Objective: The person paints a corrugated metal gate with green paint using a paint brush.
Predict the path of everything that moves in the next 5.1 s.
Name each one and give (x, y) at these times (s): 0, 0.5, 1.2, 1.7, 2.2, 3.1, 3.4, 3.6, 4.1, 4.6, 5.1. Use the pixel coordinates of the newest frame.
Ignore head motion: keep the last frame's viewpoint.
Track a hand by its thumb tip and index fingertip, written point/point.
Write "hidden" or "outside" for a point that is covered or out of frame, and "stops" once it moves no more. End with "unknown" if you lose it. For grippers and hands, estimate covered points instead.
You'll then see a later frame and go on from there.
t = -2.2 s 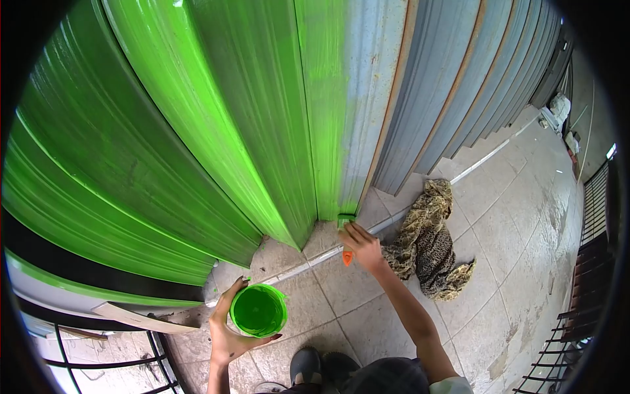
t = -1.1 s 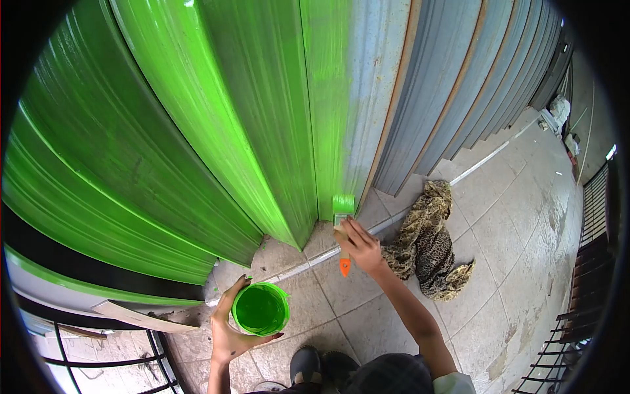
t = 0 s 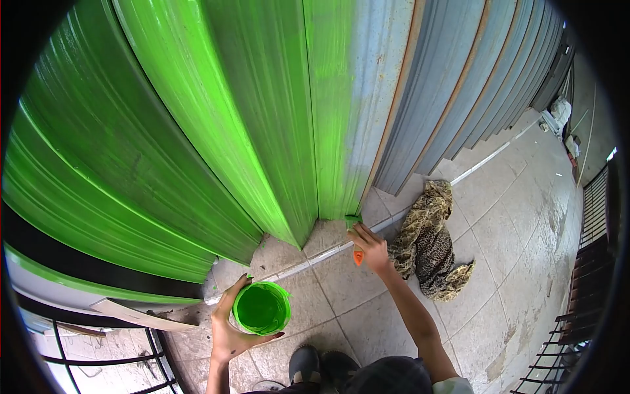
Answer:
green paint container: (261, 308) (263, 307) (329, 275) (358, 288) (373, 274) (284, 303) (287, 311) (292, 318) stops
paint brush with orange-tipped handle: (355, 239) (363, 222) (497, 299) (436, 329) (449, 281) (365, 240) (380, 208) (360, 229) (376, 214) (346, 229) (353, 241)
left hand: (279, 335)/(243, 278) (283, 333)/(247, 276) (328, 315)/(316, 206) (338, 320)/(370, 215) (360, 310)/(387, 206) (295, 341)/(273, 272) (296, 347)/(283, 280) (300, 351)/(289, 288) (294, 349)/(284, 289) stops
right hand: (357, 241)/(350, 234) (361, 225)/(356, 219) (473, 309)/(482, 290) (422, 330)/(400, 339) (431, 296)/(420, 285) (367, 240)/(358, 230) (374, 207)/(365, 200) (359, 231)/(352, 225) (365, 213)/(358, 207) (345, 230)/(339, 222) (353, 240)/(347, 234)

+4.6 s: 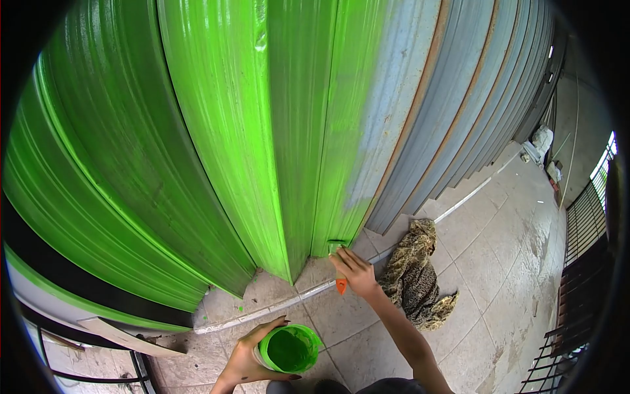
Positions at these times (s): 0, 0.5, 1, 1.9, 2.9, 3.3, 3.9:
green paint container: (288, 349) (290, 348) (285, 342) (305, 348) (293, 350) (296, 353) (299, 353)
paint brush with orange-tipped handle: (339, 266) (346, 277) (376, 243) (362, 270) (392, 251) (363, 275) (360, 279)
left hand: (297, 377)/(284, 321) (299, 378)/(285, 320) (295, 373)/(277, 312) outside/(299, 313) outside/(282, 306) outside/(282, 306) outside/(287, 307)
right hand: (338, 266)/(333, 259) (345, 276)/(340, 271) (373, 245)/(368, 237) (363, 272)/(357, 262) (386, 245)/(397, 239) (358, 274)/(363, 266) (356, 276)/(361, 269)

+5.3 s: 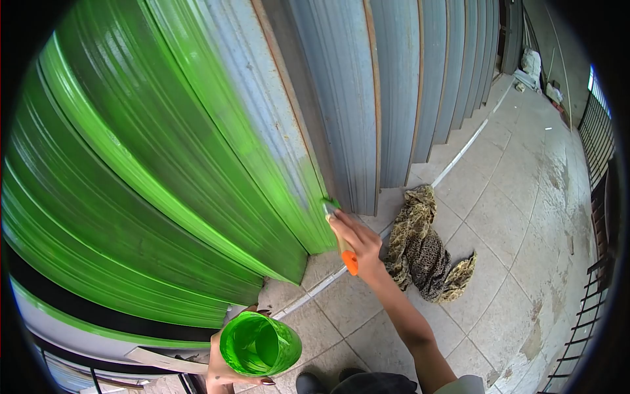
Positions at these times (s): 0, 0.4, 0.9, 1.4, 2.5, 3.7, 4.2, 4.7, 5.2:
green paint container: (260, 344) (251, 337) (214, 304) (207, 303) (239, 318) (239, 309) (231, 307) stops
paint brush with orange-tipped handle: (341, 235) (338, 258) (300, 195) (295, 190) (271, 358) (289, 287) (304, 231) (308, 250) (320, 261)
left hand: (268, 386)/(253, 310) (266, 376)/(250, 307) (233, 350)/(215, 284) (225, 350)/(207, 281) (252, 338)/(209, 283) (261, 337)/(213, 277) (255, 339)/(207, 281) (257, 343)/(210, 283) (257, 345)/(212, 283)
right hand: (337, 229)/(334, 222) (340, 255)/(331, 249) (296, 198)/(284, 194) (287, 192)/(271, 191) (272, 360)/(236, 353) (296, 285)/(287, 264) (306, 222)/(289, 216) (310, 242)/(297, 237) (321, 253)/(314, 246)

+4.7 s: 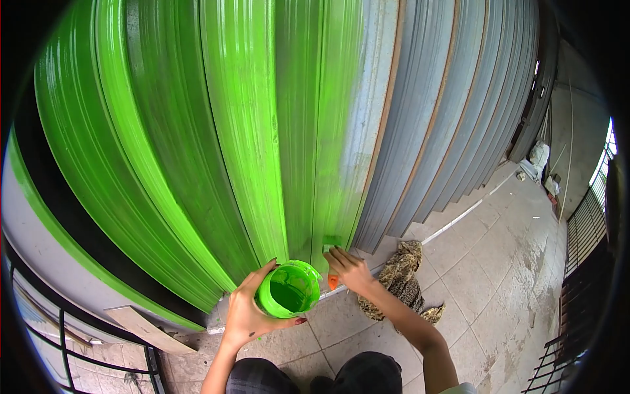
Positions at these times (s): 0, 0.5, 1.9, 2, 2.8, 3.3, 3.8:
green paint container: (289, 290) (286, 290) (307, 269) (320, 264) (336, 275) (337, 277) (330, 272)
paint brush with orange-tipped handle: (333, 262) (335, 274) (363, 207) (397, 145) (385, 285) (367, 295) (384, 247)
left hand: (301, 318)/(272, 263) (298, 320)/(272, 264) (322, 306)/(306, 254) (338, 302)/(319, 248) (329, 296)/(334, 238) (328, 300)/(336, 240) (333, 297)/(322, 236)
right hand: (336, 257)/(328, 250) (338, 268)/(335, 261) (370, 206)/(364, 195) (399, 152)/(395, 136) (377, 289)/(367, 282) (370, 292)/(360, 296) (373, 262)/(365, 243)

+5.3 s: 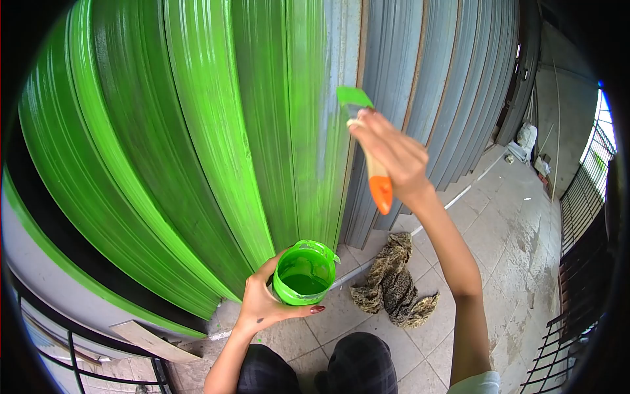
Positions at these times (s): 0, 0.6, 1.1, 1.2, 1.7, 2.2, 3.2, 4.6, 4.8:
green paint container: (304, 273) (303, 272) (308, 277) (309, 279) (311, 285) (310, 275) (287, 275) stops
paint brush with orange-tipped handle: (367, 148) (376, 177) (363, 282) (359, 291) (335, 302) (359, 255) (322, 229) (360, 209) (378, 162)
left hand: (318, 308)/(296, 253) (317, 307)/(295, 252) (307, 300)/(297, 243) (305, 301)/(300, 246) (308, 306)/(310, 251) (319, 302)/(297, 245) (303, 308)/(273, 251) (309, 308)/(291, 263) (309, 307)/(289, 265)
right hand: (361, 147)/(351, 131) (372, 176)/(365, 161) (353, 290)/(338, 284) (348, 295)/(331, 289) (338, 298)/(325, 300) (350, 264)/(341, 247) (323, 221)/(315, 213) (360, 205)/(353, 197) (374, 165)/(373, 151)

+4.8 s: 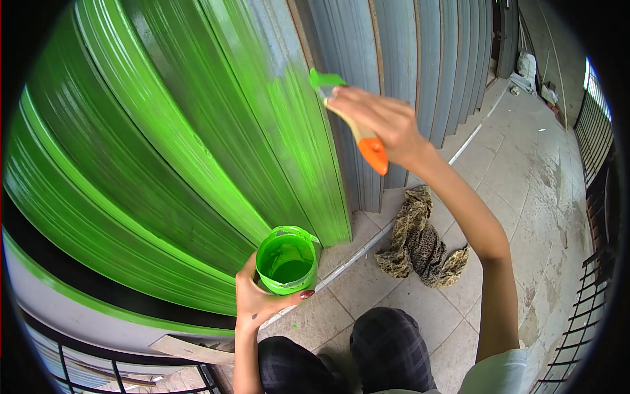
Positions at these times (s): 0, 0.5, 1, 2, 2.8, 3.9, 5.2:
green paint container: (287, 261) (291, 261) (294, 263) (261, 260) (277, 257) (280, 256) (287, 262)
paint brush with orange-tipped handle: (346, 118) (352, 87) (338, 135) (303, 199) (298, 137) (335, 136) (354, 199)
left hand: (310, 291)/(285, 250) (314, 291)/(290, 251) (314, 293)/(292, 253) (288, 289)/(243, 242) (300, 288)/(259, 241) (305, 284)/(271, 240) (309, 286)/(284, 251)
right hand: (345, 122)/(335, 107) (345, 94)/(329, 79) (352, 135)/(330, 136) (305, 193)/(291, 187) (307, 117)/(280, 119) (336, 136)/(318, 126) (356, 199)/(348, 193)

